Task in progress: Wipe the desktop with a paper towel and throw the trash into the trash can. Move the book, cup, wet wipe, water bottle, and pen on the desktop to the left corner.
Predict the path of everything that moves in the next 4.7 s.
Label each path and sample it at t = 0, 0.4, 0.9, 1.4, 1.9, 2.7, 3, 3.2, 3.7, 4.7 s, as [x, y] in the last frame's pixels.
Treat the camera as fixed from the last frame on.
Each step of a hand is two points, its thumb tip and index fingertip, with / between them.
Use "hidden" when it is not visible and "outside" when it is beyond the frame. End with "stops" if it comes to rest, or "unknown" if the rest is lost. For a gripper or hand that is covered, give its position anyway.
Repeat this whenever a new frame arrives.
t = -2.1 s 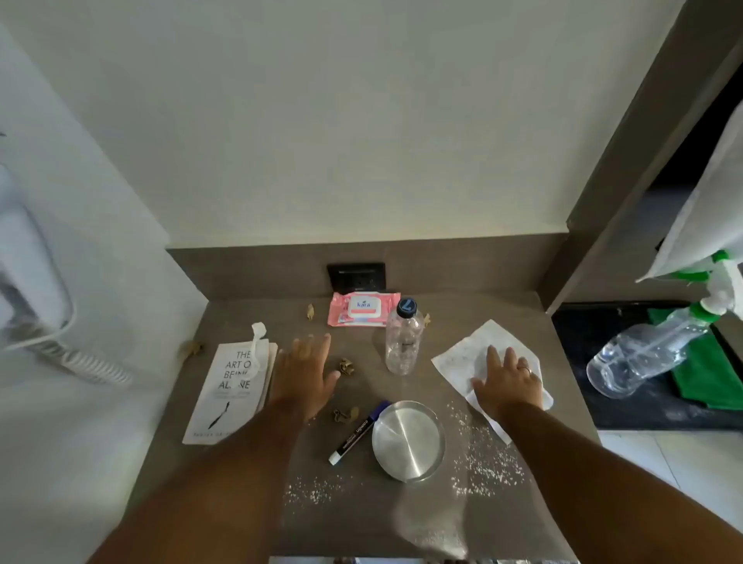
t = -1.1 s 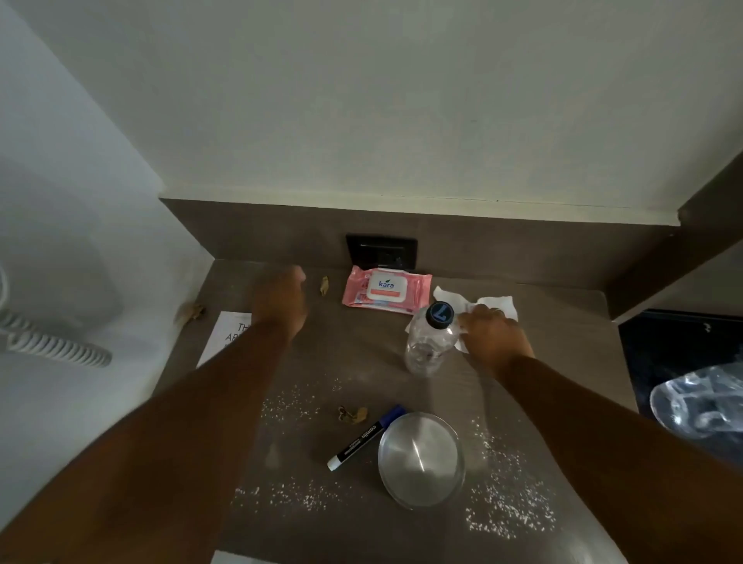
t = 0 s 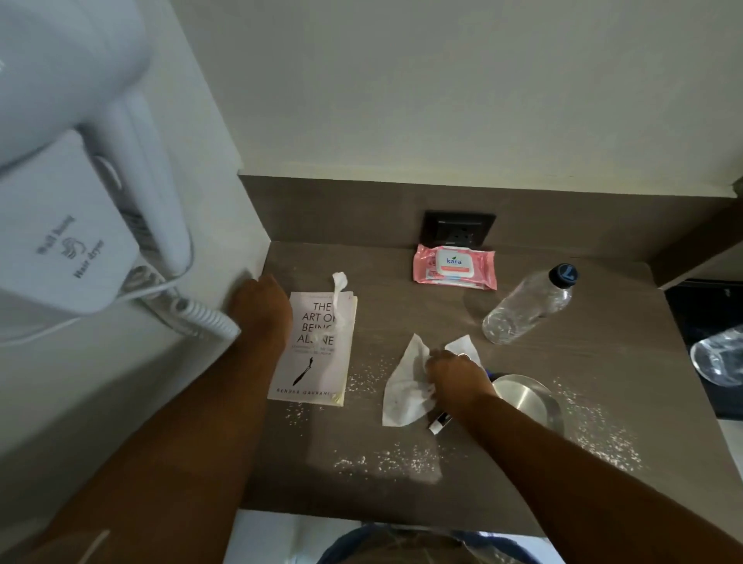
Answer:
white paper towel: [416, 381] [424, 367] [419, 347] [505, 365] [694, 425] [713, 545] [614, 509] [578, 503] [611, 508] hidden
small white paper strip: [338, 297] [338, 297] [338, 297] [338, 297] [461, 363] hidden hidden hidden hidden hidden
dried brown leaf scrap: [288, 301] [306, 305] [330, 311] [336, 319] [465, 381] hidden hidden hidden hidden hidden
left hand: [270, 295]/[267, 298] [270, 291]/[274, 297] [330, 327]/[319, 326] [337, 337]/[321, 330] [457, 395]/[451, 399] [704, 562]/outside [609, 521]/[616, 525] [567, 502]/[571, 507] [603, 528]/[591, 497] [483, 471]/[468, 431]
right hand: [443, 372]/[434, 367] [447, 361]/[439, 353] [447, 354]/[444, 346] [548, 378]/[544, 377] [724, 447]/outside outside [624, 530]/[621, 533] [585, 520]/[579, 508] [626, 553]/[616, 520] [590, 488]/[570, 436]

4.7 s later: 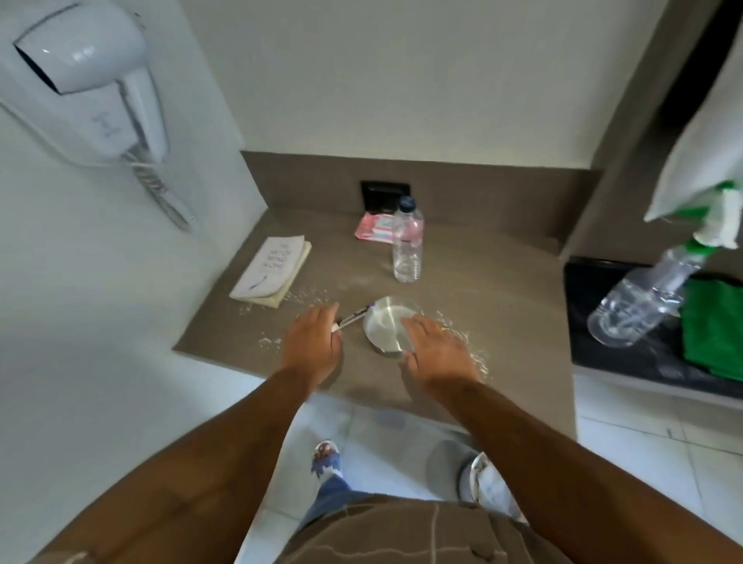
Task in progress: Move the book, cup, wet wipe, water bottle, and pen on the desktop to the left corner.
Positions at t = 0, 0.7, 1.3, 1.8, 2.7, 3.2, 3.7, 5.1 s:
white paperback book: [272, 270] [265, 256] [259, 219] [260, 229] [268, 211] stops
shallow round steel cup: [390, 324] [399, 313] [294, 219] [272, 213] stops
pink wet wipe pack: [376, 228] [376, 228] [376, 228] [376, 228] [398, 232] [362, 259] [271, 247] [267, 246]
clear water bottle with dark cap: [407, 241] [407, 241] [407, 241] [407, 241] [407, 241] [403, 231] [316, 183] [302, 191]
left hand: [335, 334]/[333, 309] [286, 291]/[281, 270] [281, 256]/[262, 237] [276, 255]/[253, 239] [395, 247]/[398, 221] [355, 267]/[365, 244] [265, 257]/[269, 229] [351, 325]/[340, 321]
right hand: [405, 353]/[403, 321] [376, 336]/[380, 337] [289, 238]/[294, 243] [287, 225]/[281, 221] [387, 266]/[411, 275] [382, 240]/[404, 232] [302, 198]/[315, 184] [373, 301]/[372, 308]

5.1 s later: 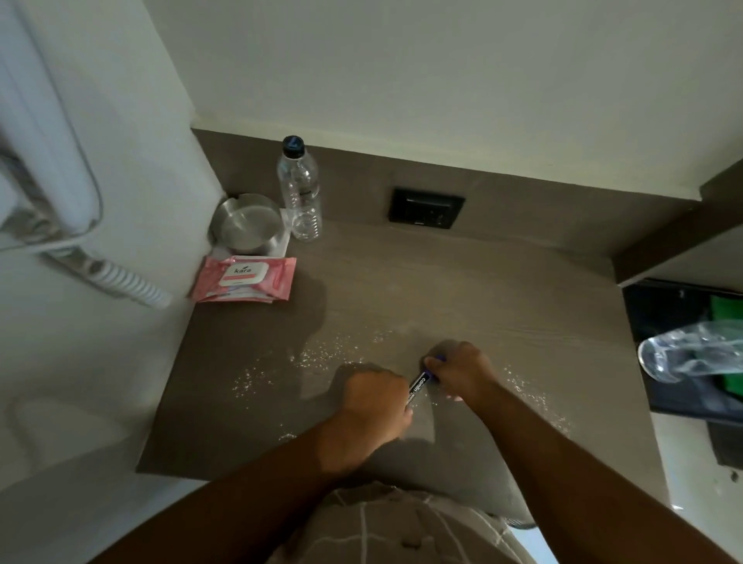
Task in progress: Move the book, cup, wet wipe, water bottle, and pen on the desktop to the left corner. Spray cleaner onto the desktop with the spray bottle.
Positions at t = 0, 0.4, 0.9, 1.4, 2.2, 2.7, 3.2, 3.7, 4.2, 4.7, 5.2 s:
marker pen with blue cap: [418, 384] [307, 296] [253, 223] [252, 224] [252, 224] [252, 224] [252, 224] [252, 224] [252, 224] [252, 224] hidden
clear spray bottle with white and green trigger: [692, 350] [692, 350] [692, 350] [692, 350] outside outside outside outside [551, 551] outside outside
left hand: [409, 405]/[389, 395] [292, 308]/[281, 321] [233, 235]/[225, 247] [427, 320]/[423, 283] [536, 324]/[528, 284] [539, 322]/[529, 283] [506, 330]/[500, 286] [239, 388]/[213, 356] [250, 400]/[231, 361] [501, 334]/[489, 288] [590, 318]/[574, 282]
right hand: [427, 361]/[428, 372] [308, 282]/[304, 286] [344, 276]/[339, 272] [528, 335]/[527, 331] outside outside [683, 450]/[699, 457] [405, 461]/[424, 483] [533, 369]/[540, 410] outside outside

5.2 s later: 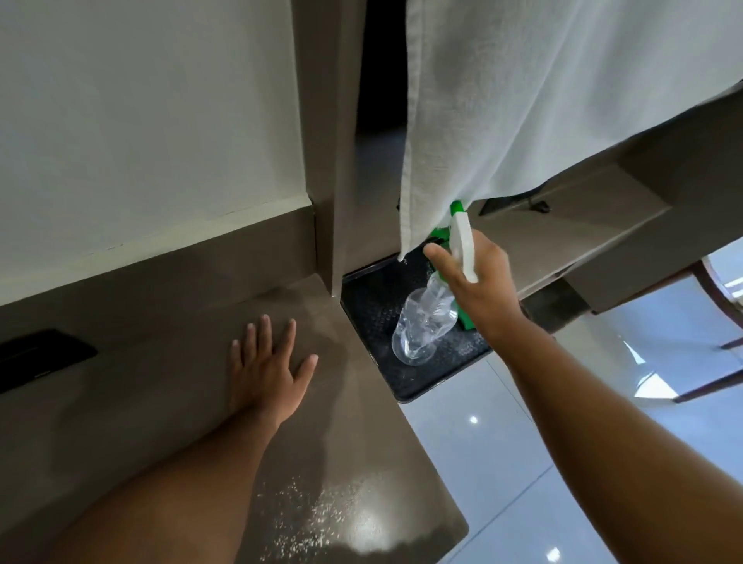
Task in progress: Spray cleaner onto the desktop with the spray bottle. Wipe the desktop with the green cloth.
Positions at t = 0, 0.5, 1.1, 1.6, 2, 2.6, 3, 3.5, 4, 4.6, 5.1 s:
folded green cloth: [462, 312] [476, 291] [483, 297] [415, 432] [351, 454] [222, 476] [397, 515] [322, 560] [423, 506] [374, 444] [255, 466]
left hand: [310, 355]/[286, 322] [310, 355]/[286, 324] [310, 356]/[285, 324] [309, 358]/[285, 324] [227, 374]/[210, 339] [152, 398]/[151, 363] [156, 397]/[154, 361] [154, 398]/[151, 361] [154, 396]/[151, 361] [153, 399]/[150, 362] [146, 396]/[149, 361]
right hand: [426, 249]/[447, 260] [488, 314]/[499, 312] [501, 289]/[506, 293] [453, 440]/[455, 437] [352, 490]/[359, 439] [173, 522]/[171, 468] [347, 495]/[380, 453] outside/[319, 516] [390, 478]/[413, 439] [341, 431]/[340, 392] [211, 496]/[202, 448]

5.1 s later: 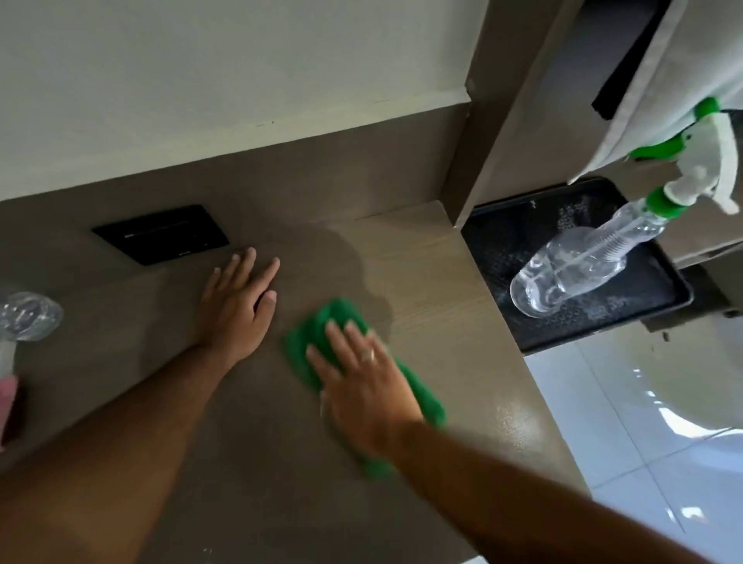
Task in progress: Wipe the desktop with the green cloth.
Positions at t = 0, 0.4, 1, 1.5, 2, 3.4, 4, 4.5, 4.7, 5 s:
folded green cloth: [360, 381] [446, 328] [167, 519] [249, 378] [312, 537] [150, 385] [244, 311] [243, 563] [349, 499] [257, 493]
left hand: [268, 292]/[271, 261] [260, 328]/[264, 295] outside outside outside outside outside outside outside outside
right hand: [323, 396]/[315, 351] [412, 327]/[407, 286] outside/[97, 529] [189, 391]/[200, 344] [270, 548]/[287, 478] [108, 400]/[112, 351] [211, 311]/[213, 276] outside/[211, 549] [338, 512]/[325, 454] [215, 505]/[238, 438]

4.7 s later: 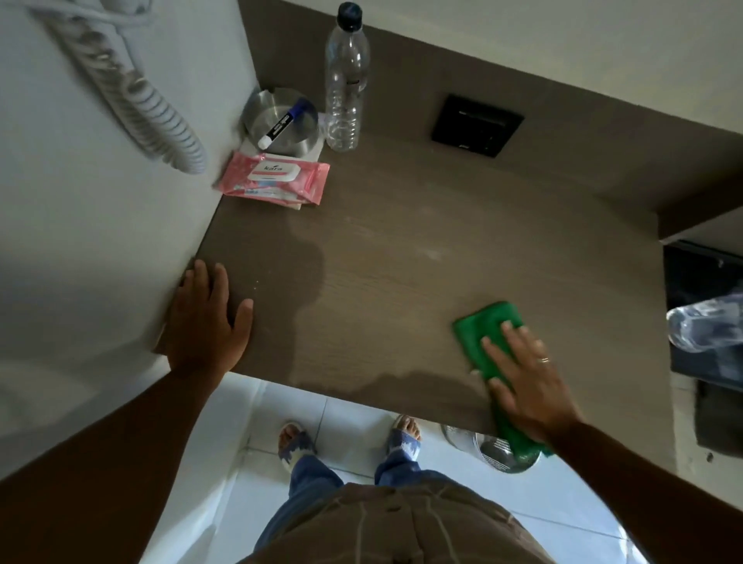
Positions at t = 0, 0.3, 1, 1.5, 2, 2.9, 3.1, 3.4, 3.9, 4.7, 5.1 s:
folded green cloth: [504, 372] [448, 331] [317, 292] [224, 312] [332, 355] [315, 331] [313, 345] [242, 310] [334, 275] [500, 305] [429, 193]
left hand: [245, 303]/[214, 273] [241, 301]/[212, 272] [342, 276]/[297, 241] [234, 310]/[213, 264] [322, 377]/[333, 322] [352, 335]/[343, 284] [333, 351]/[334, 297] [294, 310]/[261, 266] [358, 269]/[347, 225] [356, 264]/[350, 225] [353, 262]/[351, 225]
right hand: [494, 375]/[494, 337] [422, 321]/[443, 291] [400, 291]/[411, 261] [402, 297]/[413, 263] [401, 299]/[411, 263] [402, 301]/[412, 265] [405, 300]/[412, 265] [404, 299]/[413, 264] [467, 288]/[470, 254] [473, 290]/[508, 277] [409, 184]/[423, 160]

